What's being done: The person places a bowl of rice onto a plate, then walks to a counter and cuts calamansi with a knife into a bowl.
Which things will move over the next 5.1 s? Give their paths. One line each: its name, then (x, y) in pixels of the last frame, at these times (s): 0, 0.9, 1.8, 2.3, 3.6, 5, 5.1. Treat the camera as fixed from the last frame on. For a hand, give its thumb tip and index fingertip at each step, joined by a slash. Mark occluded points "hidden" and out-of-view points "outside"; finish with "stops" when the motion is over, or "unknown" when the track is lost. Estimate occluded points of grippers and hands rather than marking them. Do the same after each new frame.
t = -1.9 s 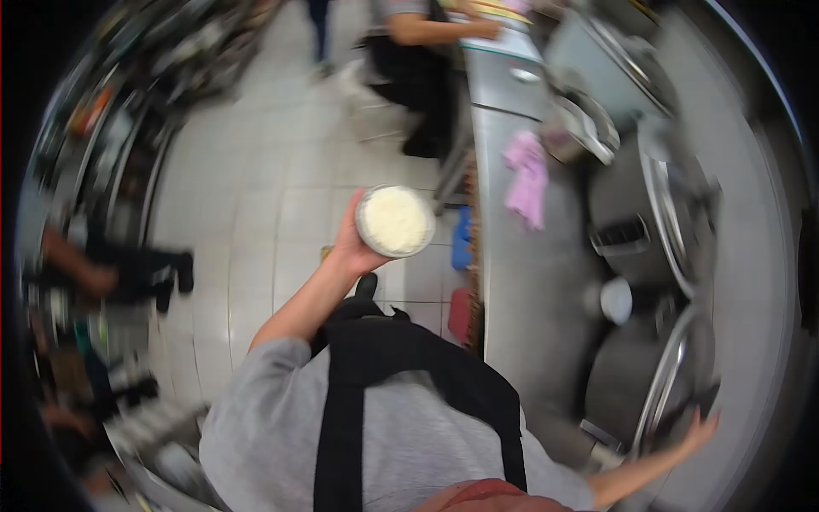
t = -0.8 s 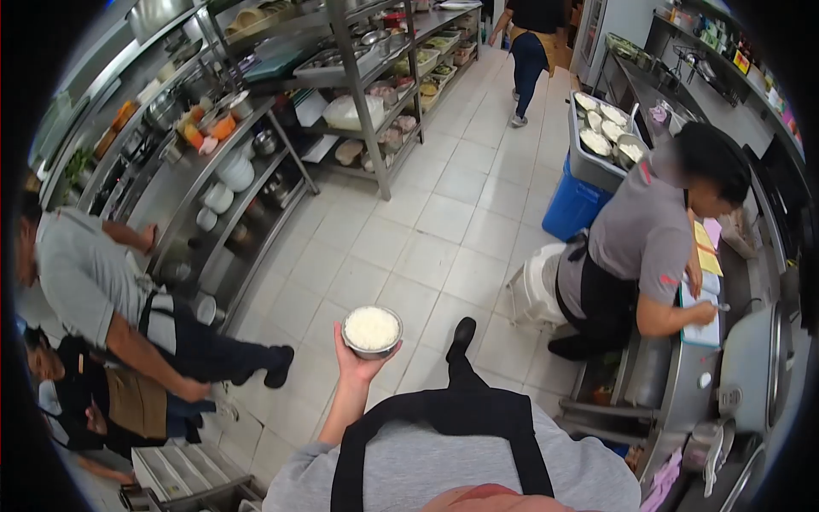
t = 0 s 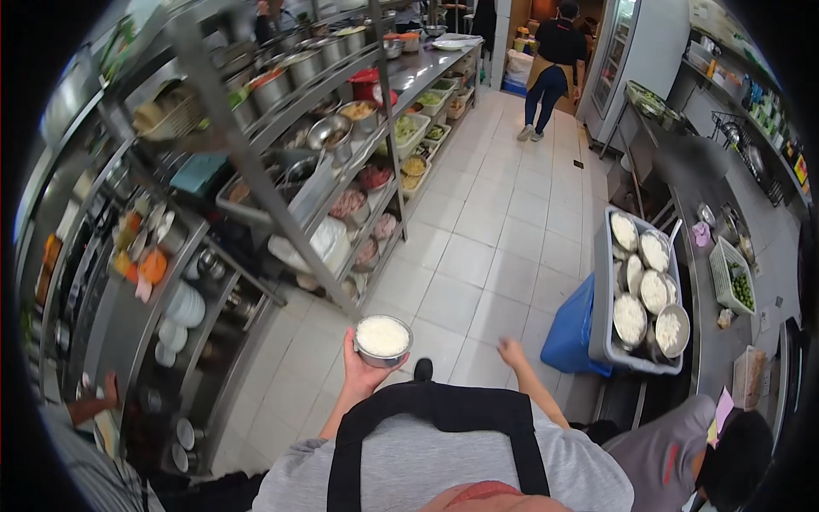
small metal bowl of rice: (383, 340) (453, 112) (486, 59) (469, 46) (450, 47) hidden hidden
left hand: (346, 325)/(379, 317) (433, 102)/(448, 108) (472, 52)/(484, 58) (458, 41)/(465, 44) (455, 50)/(451, 50) (597, 109)/(604, 116) (624, 108)/(633, 111)
right hand: (495, 350)/(500, 344) (532, 179)/(534, 179) (538, 154)/(538, 157) (521, 90)/(522, 93) (526, 110)/(527, 112) (599, 120)/(593, 124) (605, 131)/(599, 134)

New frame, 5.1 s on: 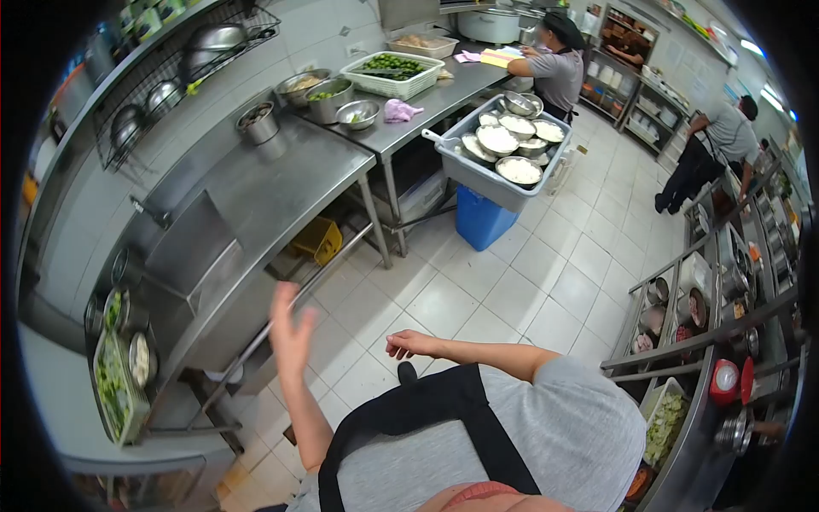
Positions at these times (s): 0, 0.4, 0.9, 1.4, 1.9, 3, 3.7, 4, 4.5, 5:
large black-handled knife: (381, 70) (381, 70) (381, 70) (381, 70) (384, 71) (393, 75) (414, 59) (368, 91) (336, 106) (337, 105)
green calamansi: hidden hidden hidden hidden hidden hidden (386, 76) (358, 99) stops
left hand: (325, 316)/(306, 289) (403, 242)/(404, 227) (399, 169)/(390, 154) (361, 128)/(358, 121) (346, 114)/(342, 108) (374, 84)/(372, 78) (389, 79)/(387, 74) (358, 98)/(356, 97) (354, 102)/(355, 102) (354, 107)/(350, 106)
right hand: (384, 335)/(387, 351) (389, 243)/(376, 247) (422, 136)/(417, 137) (401, 114)/(398, 111) (409, 77)/(403, 63) (420, 79)/(410, 62) (408, 64)/(402, 69) (381, 84)/(377, 97) (363, 97)/(358, 92) (364, 97)/(359, 92)

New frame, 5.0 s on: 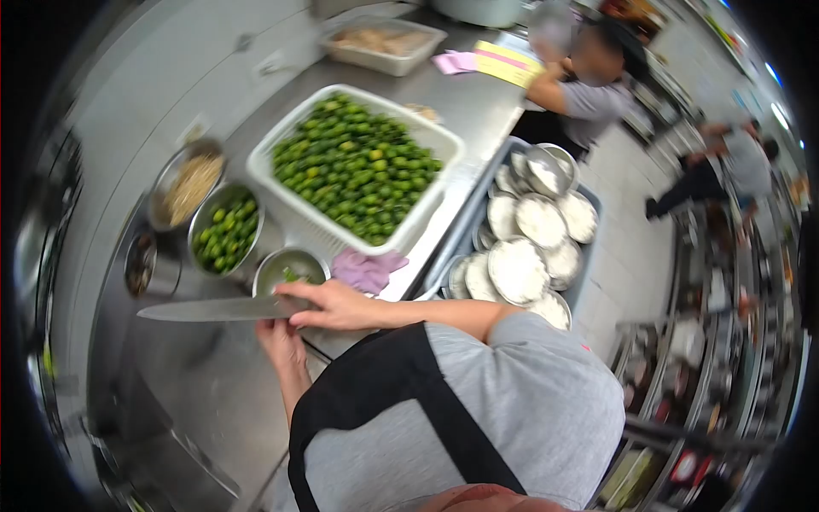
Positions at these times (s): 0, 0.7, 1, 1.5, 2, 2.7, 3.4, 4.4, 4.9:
large black-handled knife: (250, 308) (243, 279) (245, 309) (260, 270) (306, 231) (238, 311) (238, 292) (242, 257) (254, 302)
left hand: (281, 302)/(273, 294) (276, 295)/(268, 284) (276, 302)/(271, 293) (283, 269)/(274, 257) (350, 205)/(343, 193) (274, 304)/(274, 288) (278, 294)/(270, 290) (261, 294)/(264, 287) (261, 305)/(258, 295)
right hand: (297, 322)/(280, 288) (294, 294)/(290, 271) (298, 315)/(286, 280) (321, 295)/(316, 258) (346, 269)/(338, 242) (296, 322)/(279, 280) (292, 312)/(276, 277) (297, 290)/(286, 272) (308, 310)/(297, 274)

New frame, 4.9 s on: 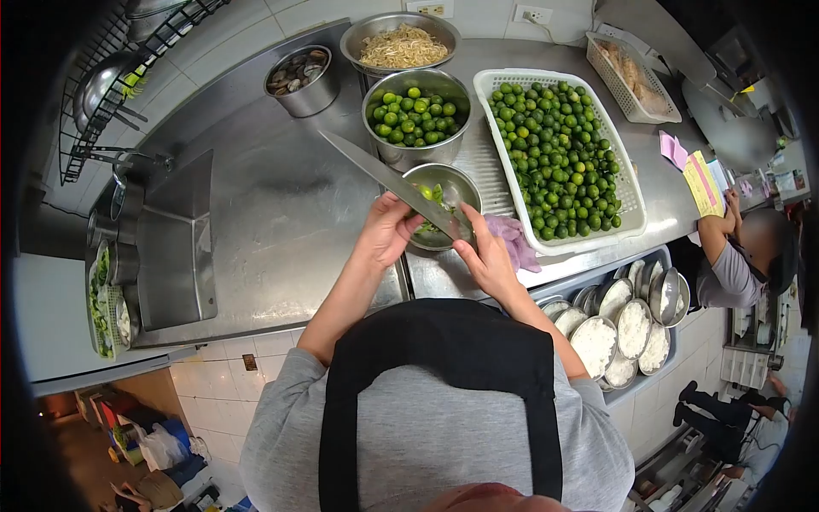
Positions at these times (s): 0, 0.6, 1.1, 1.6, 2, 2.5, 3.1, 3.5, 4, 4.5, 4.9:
large black-handled knife: (406, 192) (413, 164) (471, 167) (505, 160) (481, 147) (410, 153) (385, 177) (392, 173) (418, 197) (533, 183) (612, 175)
green calamansi: (425, 193) (402, 131) hidden hidden hidden hidden hidden hidden hidden hidden hidden
green calamansi: hidden hidden hidden hidden (490, 163) (435, 204) (438, 199) (436, 201) (423, 188) hidden hidden
left hand: (411, 200)/(414, 188) (390, 131)/(396, 118) (485, 98)/(487, 90) (514, 155)/(523, 151) (490, 169)/(493, 151) (445, 213)/(438, 195) (424, 199)/(428, 189) (427, 204)/(429, 192) (411, 195)/(410, 182) (430, 127)/(430, 100) (549, 111)/(547, 90)
right hand: (451, 242)/(465, 203) (457, 221)/(453, 208) (512, 205)/(459, 201) (537, 202)/(479, 194) (502, 221)/(502, 186) (446, 223)/(449, 190) (441, 225)/(445, 186) (443, 230)/(449, 194) (462, 245)/(475, 210) (545, 218)/(534, 194) (620, 201)/(604, 188)

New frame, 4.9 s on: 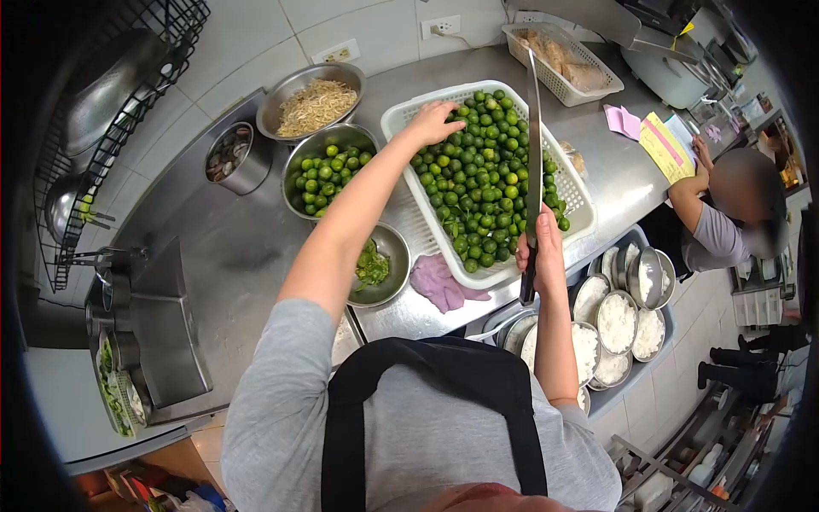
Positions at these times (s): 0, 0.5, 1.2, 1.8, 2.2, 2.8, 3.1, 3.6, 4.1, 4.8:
large black-handled knife: (534, 179) (535, 173) (541, 173) (541, 175) (538, 177) (535, 177) (535, 176) (451, 186) (295, 250) (330, 237)
green calamansi: hidden hidden hidden hidden hidden hidden hidden (392, 217) (348, 263) (312, 207)
green calamansi: hidden hidden hidden hidden hidden hidden hidden (372, 253) (339, 297) (335, 280)
left hand: (465, 124)/(459, 102) (493, 203)/(495, 179) (507, 175)/(517, 173) (473, 150)/(474, 153) (474, 174)/(487, 174) (494, 186)/(482, 181) (487, 197)/(483, 181) (376, 223)/(390, 209) (343, 271)/(342, 258) (308, 216)/(309, 206)
right hand: (545, 207)/(531, 194) (545, 206)/(527, 200) (549, 207)/(530, 204) (549, 209)/(530, 198) (548, 209)/(531, 198) (545, 209)/(532, 195) (542, 210)/(532, 198) (467, 236)/(454, 213) (347, 300)/(354, 256) (378, 293)/(386, 257)

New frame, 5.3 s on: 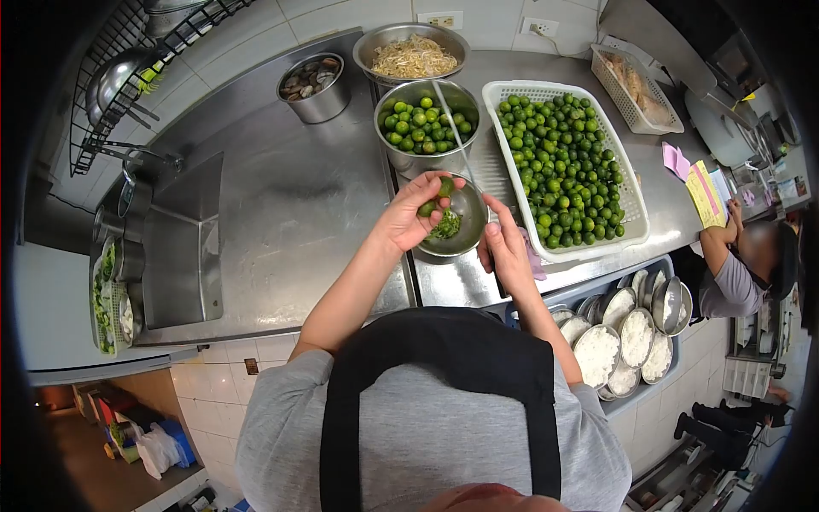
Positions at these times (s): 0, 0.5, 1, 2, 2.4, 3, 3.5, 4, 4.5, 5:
large black-handled knife: (463, 156) (400, 195) (397, 197) (490, 169) (439, 169) (398, 188) (444, 197) (497, 188) (625, 206) (640, 199)
green calamansi: (444, 187) (447, 201) (450, 208) hidden hidden hidden hidden hidden hidden hidden
green calamansi: (427, 207) hidden hidden (432, 128) (455, 197) (453, 207) (420, 189) hidden hidden hidden
left hand: (429, 179)/(447, 171) (440, 203)/(448, 182) (436, 210)/(442, 197) (429, 134)/(429, 113) (447, 199)/(451, 186) (445, 212)/(447, 197) (408, 189)/(416, 179) (433, 125)/(424, 92) (571, 194)/(583, 191) (572, 188)/(576, 188)
right hand: (487, 223)/(485, 197) (450, 253)/(468, 202) (451, 250)/(476, 197) (506, 209)/(495, 192) (475, 228)/(479, 191) (452, 246)/(470, 196) (475, 252)/(492, 218) (514, 243)/(511, 219) (622, 243)/(608, 223) (640, 228)/(623, 211)

